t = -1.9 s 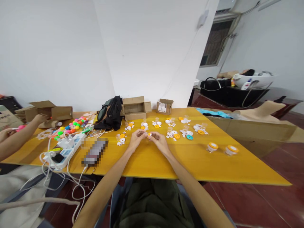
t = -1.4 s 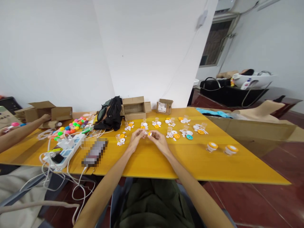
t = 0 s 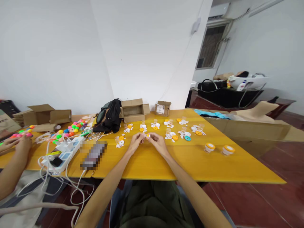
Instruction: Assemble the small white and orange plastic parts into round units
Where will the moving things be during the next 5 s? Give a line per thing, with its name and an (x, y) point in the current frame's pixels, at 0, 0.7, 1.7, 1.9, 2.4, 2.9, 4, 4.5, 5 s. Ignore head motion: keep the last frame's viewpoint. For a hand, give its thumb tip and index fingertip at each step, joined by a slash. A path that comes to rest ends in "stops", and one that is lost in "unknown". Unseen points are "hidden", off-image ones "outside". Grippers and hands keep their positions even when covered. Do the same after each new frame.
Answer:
left hand: (145, 134)/(146, 138) (150, 139)/(148, 135) (149, 141)/(147, 136) (150, 141)/(149, 136) (150, 141)/(150, 136) (151, 141)/(150, 136) (150, 141)/(149, 136) (150, 141)/(150, 136) (149, 137)/(149, 139)

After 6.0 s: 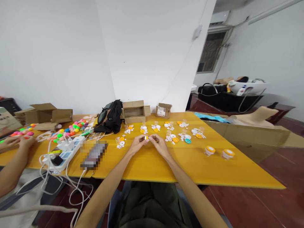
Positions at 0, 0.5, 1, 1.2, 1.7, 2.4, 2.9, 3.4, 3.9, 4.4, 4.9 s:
clear cup unit with orange rim and white top: (146, 138) (146, 139) (147, 139) (147, 139) (148, 139) (161, 146) (196, 153) (199, 154) (202, 154) stops
small clear plastic cup: (118, 141) (118, 141) (118, 141) (118, 141) (118, 141) (118, 141) (118, 141) (118, 141) (118, 141) (123, 135) (127, 137)
left hand: (151, 141)/(150, 138) (151, 144)/(149, 137) (150, 142)/(148, 137) (150, 142)/(148, 136) (151, 143)/(149, 137) (155, 150)/(155, 140) (152, 148)/(155, 147) (152, 148)/(155, 149) (133, 134)/(136, 134) (124, 132)/(125, 136) (128, 133)/(130, 139)
right hand: (149, 137)/(149, 139) (147, 140)/(148, 139) (148, 138)/(149, 139) (149, 138)/(149, 139) (149, 138)/(149, 139) (159, 148)/(157, 142) (192, 153)/(193, 149) (194, 153)/(189, 147) (181, 151)/(177, 145) (158, 153)/(151, 149) (158, 154)/(150, 150)

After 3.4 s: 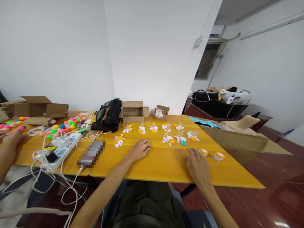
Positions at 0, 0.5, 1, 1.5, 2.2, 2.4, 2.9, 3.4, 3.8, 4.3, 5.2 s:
small clear plastic cup: (116, 139) (116, 139) (121, 134) (125, 136) (136, 142) (137, 143) (137, 143) (137, 143) (137, 143) (137, 143) hidden
round orange plastic cap: (121, 138) (122, 139) (124, 140) (126, 141) (144, 147) (144, 148) (147, 150) stops
round white plastic disc: (120, 142) (120, 142) (120, 142) (124, 146) (136, 151) (137, 151) (138, 150) (137, 150) (142, 147) (150, 148) (152, 154)
small white plastic gear: hidden hidden hidden hidden (133, 154) (133, 154) (134, 154) (134, 154) (134, 152) (133, 151) (144, 156)
left hand: (149, 148)/(152, 150) (131, 134)/(134, 134) (122, 131)/(123, 136) (126, 133)/(128, 139) (141, 145)/(140, 139) (139, 149)/(139, 142) (139, 150)/(138, 140) (135, 150)/(135, 141) (135, 146)/(134, 144) (136, 142)/(136, 145) (143, 156)/(144, 152)
right hand: (188, 154)/(183, 149) (176, 153)/(173, 146) (155, 154)/(148, 149) (154, 154)/(147, 150) (146, 149)/(141, 144) (144, 149)/(140, 146) (147, 152)/(144, 151) (138, 152)/(136, 152) (142, 148)/(141, 150) (151, 149)/(149, 149) (152, 155)/(151, 154)

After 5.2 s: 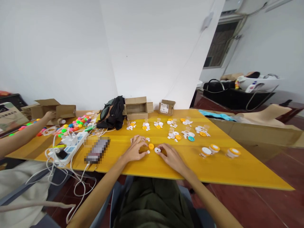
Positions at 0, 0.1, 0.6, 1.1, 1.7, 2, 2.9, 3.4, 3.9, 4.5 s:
round white plastic disc: (157, 150) (156, 150) (149, 150) stops
left hand: (147, 152)/(148, 148) (146, 151)/(148, 147) (144, 150)/(148, 145) (144, 150)/(148, 147) (148, 154)/(149, 152) (147, 154)/(150, 149) (139, 141)/(143, 138) (137, 144)/(141, 141) (137, 144)/(138, 145) (134, 143)/(135, 144)
right hand: (157, 151)/(156, 151) (156, 150)/(155, 150) (149, 152)/(148, 152) (149, 153)/(147, 153) (156, 147)/(150, 145) (155, 148)/(148, 146) (149, 140)/(145, 141) (150, 140)/(148, 142) stops

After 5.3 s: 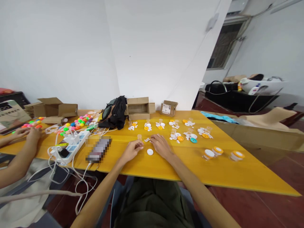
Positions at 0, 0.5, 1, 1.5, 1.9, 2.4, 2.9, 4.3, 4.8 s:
small white plastic wheel: (142, 148) (146, 150) (149, 150) (150, 150) (151, 151) (151, 150) (151, 150) hidden hidden
left hand: (142, 148)/(143, 149) (147, 150)/(149, 152) (149, 150)/(151, 151) (149, 150)/(152, 153) (147, 151)/(152, 153) (148, 151)/(152, 153) (148, 152)/(151, 153) (147, 149)/(150, 151) (135, 147)/(139, 147)
right hand: (151, 141)/(148, 142) (153, 144)/(150, 146) (153, 148)/(150, 151) (153, 150)/(149, 154) (153, 151)/(149, 155) (154, 152)/(150, 155) (154, 152)/(151, 154) (154, 150)/(152, 153) (154, 148)/(151, 151)

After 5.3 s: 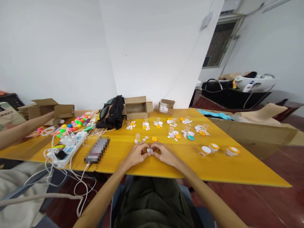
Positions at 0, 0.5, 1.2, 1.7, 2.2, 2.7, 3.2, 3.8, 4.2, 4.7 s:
left hand: (148, 154)/(151, 152) (148, 153)/(150, 154) (140, 149)/(143, 147) (138, 146)/(142, 149) (148, 149)/(151, 152) stops

